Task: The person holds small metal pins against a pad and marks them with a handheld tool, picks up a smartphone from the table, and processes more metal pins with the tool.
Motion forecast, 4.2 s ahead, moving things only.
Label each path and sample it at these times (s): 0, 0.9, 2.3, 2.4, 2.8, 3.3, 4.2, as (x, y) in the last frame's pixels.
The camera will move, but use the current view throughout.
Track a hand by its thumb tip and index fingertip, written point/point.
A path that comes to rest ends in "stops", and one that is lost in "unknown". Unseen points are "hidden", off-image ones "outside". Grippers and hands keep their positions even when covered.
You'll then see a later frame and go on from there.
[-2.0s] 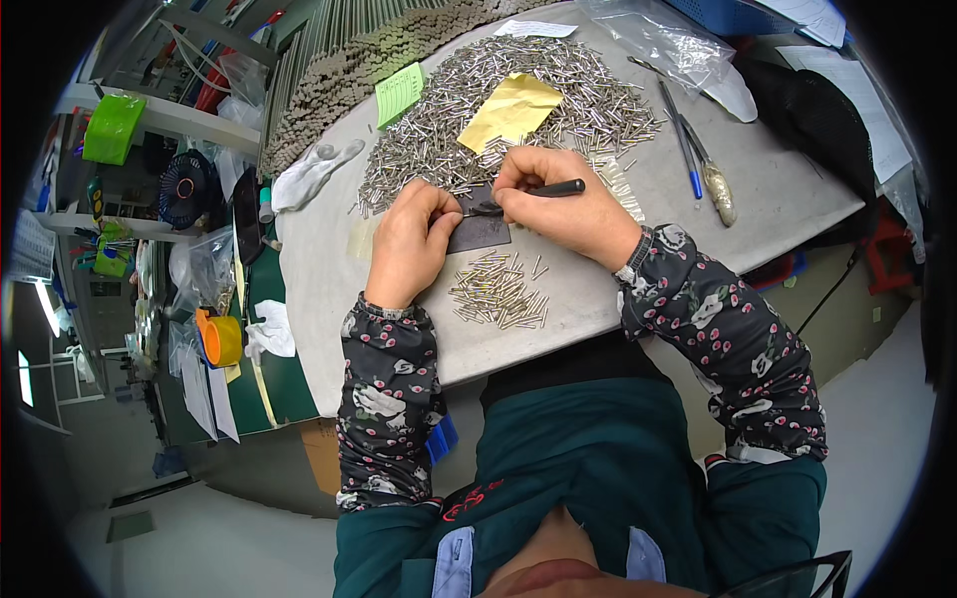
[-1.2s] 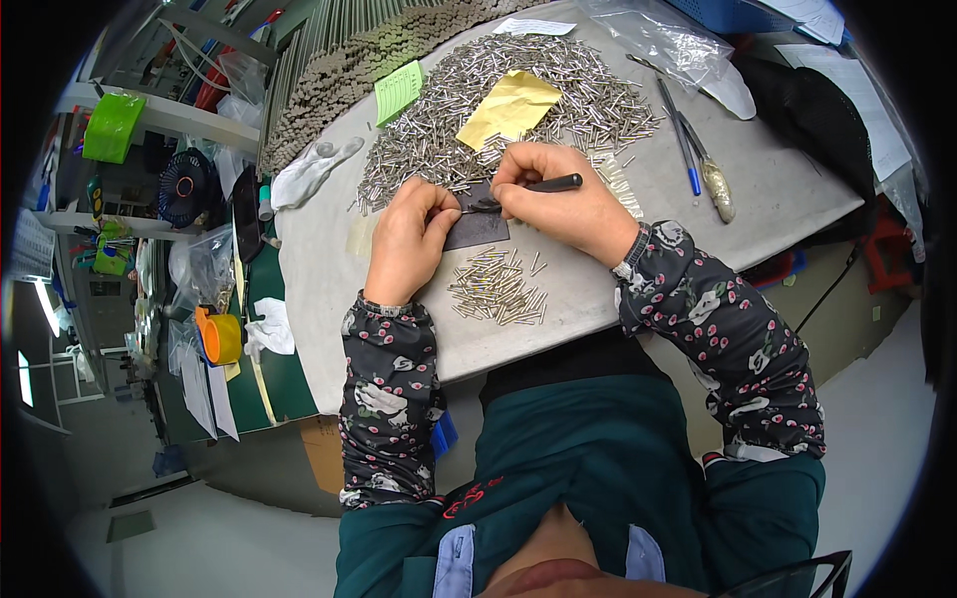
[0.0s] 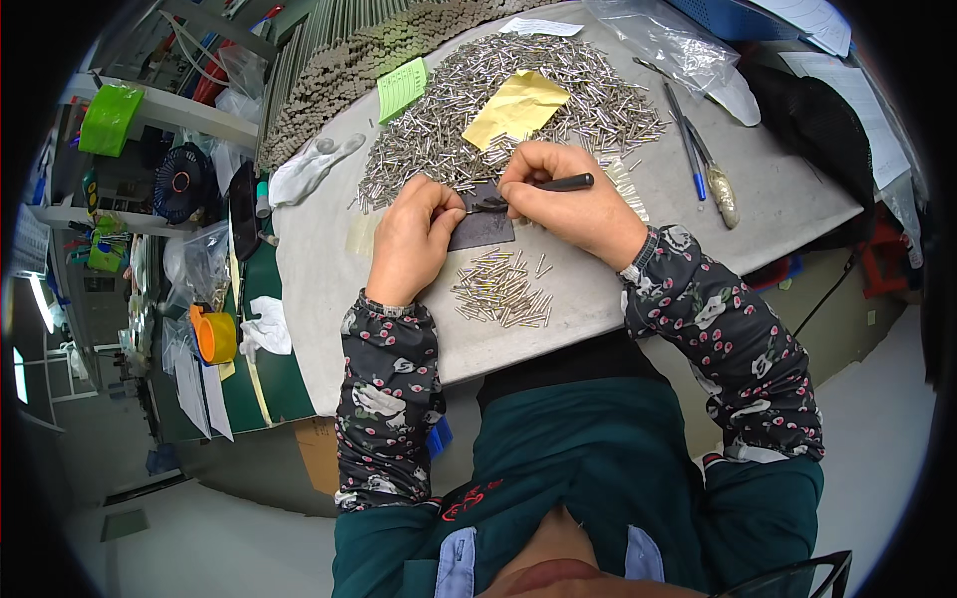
black handheld marking tool: (541, 188) (538, 194) (546, 194) (548, 197) (562, 202) (542, 191) (550, 186)
right hand: (506, 190)/(508, 193) (513, 195)/(514, 197) (517, 196)/(516, 197) (521, 200)/(519, 199) (535, 208)/(534, 207) (515, 194)/(513, 195) (520, 186)/(522, 189)

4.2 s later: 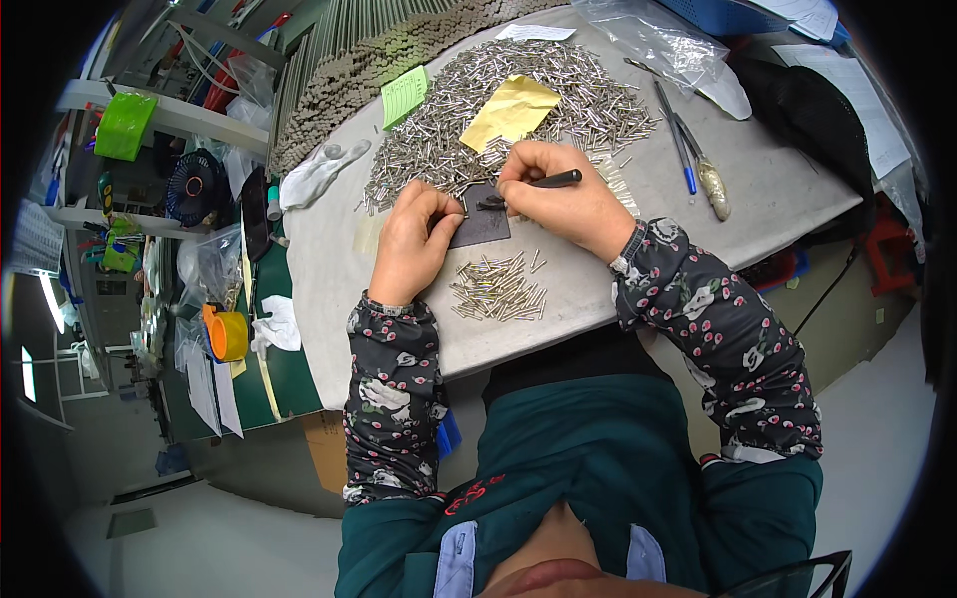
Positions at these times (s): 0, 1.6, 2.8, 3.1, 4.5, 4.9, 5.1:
black handheld marking tool: (532, 187) (504, 185) (529, 190) (527, 187) (522, 191) (500, 186) (488, 183)
small metal pin: (464, 215) (446, 231) hidden hidden hidden hidden hidden
small metal pin: hidden hidden hidden (461, 195) (459, 210) (442, 206) (436, 200)
left hand: (453, 219)/(450, 214) (434, 207)/(430, 201) (461, 225)/(455, 216) (452, 201)/(447, 193) (445, 214)/(441, 208) (429, 209)/(426, 205) (424, 203)/(422, 199)
right hand: (504, 188)/(506, 191) (473, 186)/(479, 189) (498, 189)/(503, 192) (496, 188)/(499, 192) (489, 193)/(494, 196) (467, 190)/(474, 193) (463, 189)/(466, 186)

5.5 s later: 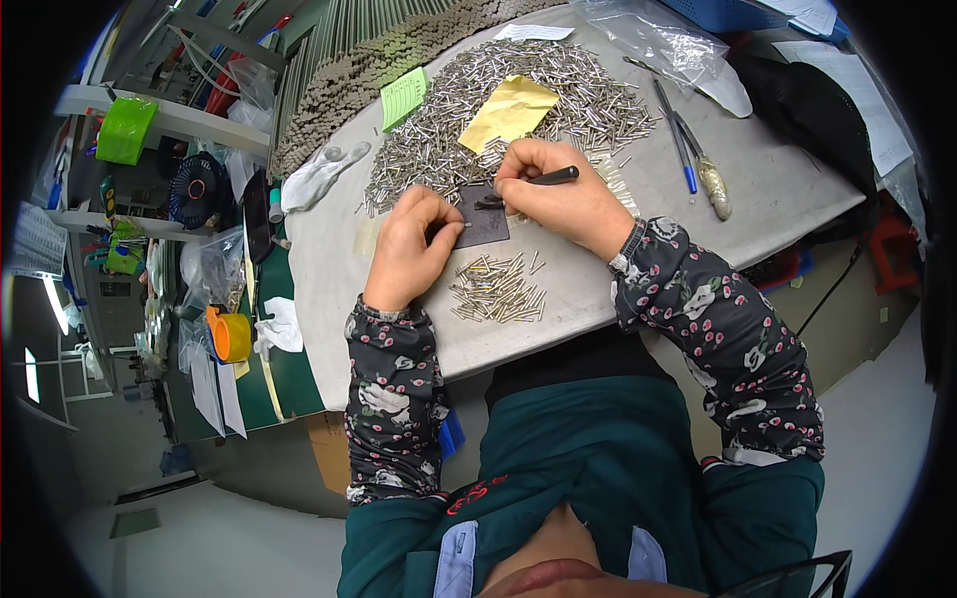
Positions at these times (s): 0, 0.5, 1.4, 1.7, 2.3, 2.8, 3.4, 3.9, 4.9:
small metal pin: hidden (465, 209) (459, 215) (454, 214) (460, 217) (463, 216) (462, 217) (473, 239) hidden
right hand: (501, 185)/(506, 190) (509, 195)/(512, 198) (491, 197)/(495, 199) (483, 194)/(489, 198) (488, 201)/(494, 201) (493, 198)/(499, 201) (491, 203)/(497, 204) (504, 194)/(509, 197) (500, 195)/(502, 196)

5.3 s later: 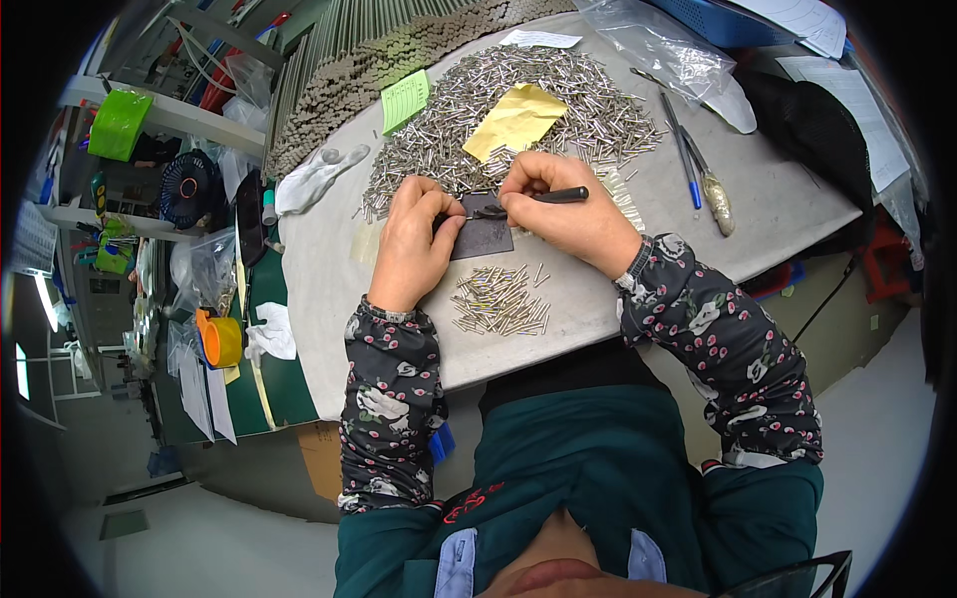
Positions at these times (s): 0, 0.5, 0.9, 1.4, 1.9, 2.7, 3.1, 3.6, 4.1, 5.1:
small metal pin: (468, 217) (469, 217) (470, 217) (470, 216) (463, 231) (474, 241) stops

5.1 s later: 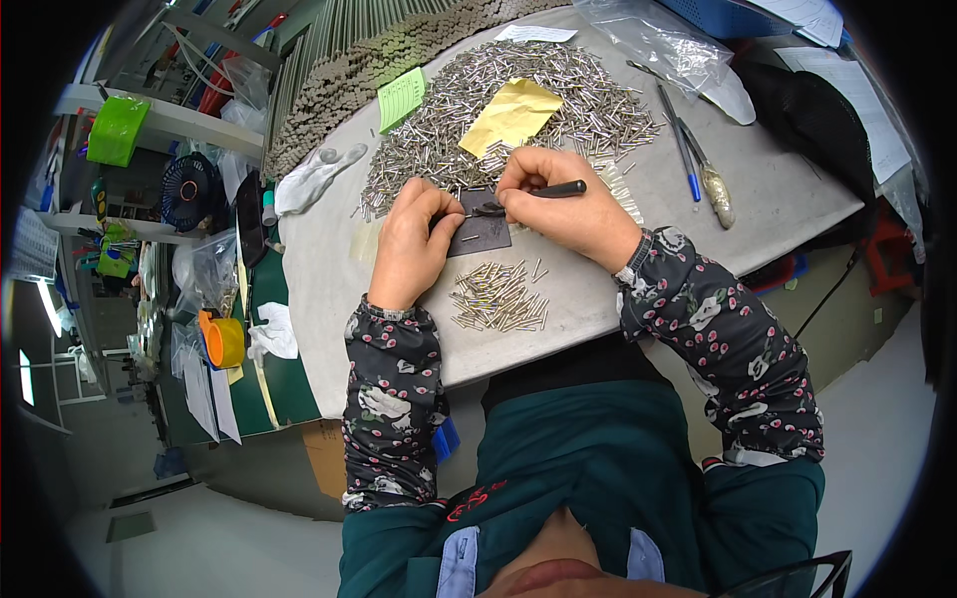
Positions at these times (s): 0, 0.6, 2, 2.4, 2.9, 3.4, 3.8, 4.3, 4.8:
black handheld marking tool: (534, 196) (534, 195) (536, 197) (534, 197) (532, 196) (529, 198) (515, 204) (503, 208) (504, 209)
small metal pin: (467, 215) hidden (469, 217) (470, 215) (484, 267) hidden hidden hidden hidden
small metal pin: hidden hidden hidden hidden hidden hidden (449, 205) (420, 229) (428, 235)
right hand: (504, 197)/(507, 198) (502, 197)/(505, 198) (508, 197)/(510, 200) (505, 198)/(510, 200) (501, 200)/(506, 201) (501, 201)/(503, 204) (480, 205)/(487, 209) (469, 209)/(470, 214) (472, 208)/(475, 212)

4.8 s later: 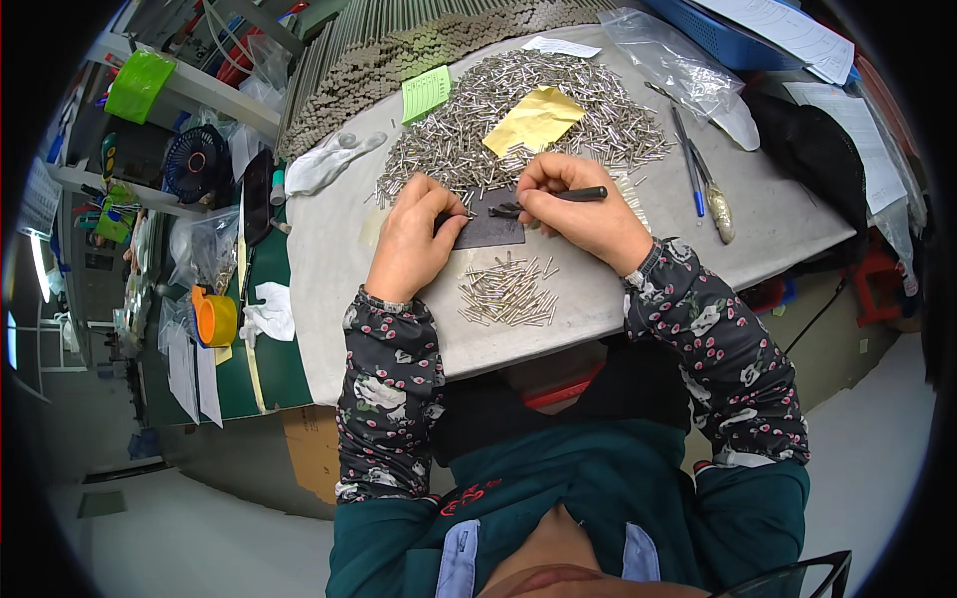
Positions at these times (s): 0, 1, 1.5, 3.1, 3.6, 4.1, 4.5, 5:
black handheld marking tool: (550, 199) (539, 180) (444, 200) (391, 142) (387, 138) (390, 143) (378, 161) hidden
black smartphone: (257, 196) (257, 196) (257, 196) (214, 166) (208, 163) (190, 182) (176, 194) (179, 192)
small metal pin: (470, 217) (465, 196) hidden hidden hidden hidden hidden hidden
left hand: (459, 221)/(455, 211) (455, 200)/(450, 188) (193, 223)/(190, 205) (189, 164)/(185, 144) (190, 162)/(187, 141) (164, 190)/(160, 166) (162, 224)/(157, 200) (172, 222)/(168, 197)
right hand: (523, 194)/(522, 199) (515, 178)/(515, 183) (424, 190)/(429, 195) (381, 140)/(382, 141) (377, 137)/(379, 138) (379, 142)/(381, 143) (365, 156)/(368, 158) unknown

